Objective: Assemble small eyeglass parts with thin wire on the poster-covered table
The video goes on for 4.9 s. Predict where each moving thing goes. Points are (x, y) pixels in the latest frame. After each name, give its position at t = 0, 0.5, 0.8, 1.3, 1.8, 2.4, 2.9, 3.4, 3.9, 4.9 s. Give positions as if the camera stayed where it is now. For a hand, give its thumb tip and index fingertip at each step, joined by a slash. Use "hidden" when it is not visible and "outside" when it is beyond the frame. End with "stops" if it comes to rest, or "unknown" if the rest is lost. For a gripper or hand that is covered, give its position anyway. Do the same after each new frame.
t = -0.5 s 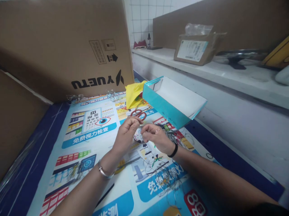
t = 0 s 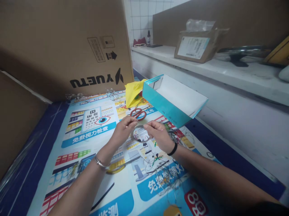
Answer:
left hand: (136, 123)/(138, 124) (138, 133)/(138, 136) (137, 133)/(139, 136) (139, 123)/(140, 125) (139, 123)/(140, 125) (138, 122)/(140, 124) (138, 122)/(141, 126) (140, 124)/(139, 128) (140, 124)/(140, 127) (136, 135)/(135, 138)
right hand: (145, 125)/(147, 131) (144, 125)/(148, 130) (144, 125)/(148, 130) (143, 128)/(145, 133) (143, 127)/(145, 133) (144, 127)/(146, 132) (143, 127)/(145, 133) (142, 129)/(145, 132) (139, 134)/(144, 132) (144, 126)/(149, 132)

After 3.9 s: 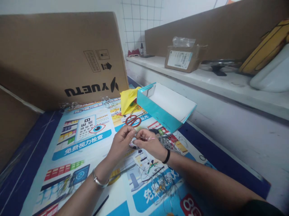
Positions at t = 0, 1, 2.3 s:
left hand: (134, 131)/(134, 134) (131, 142)/(131, 145) (134, 131)/(133, 135)
right hand: (134, 141)/(138, 139) (138, 133)/(143, 138) (137, 136)/(141, 140)

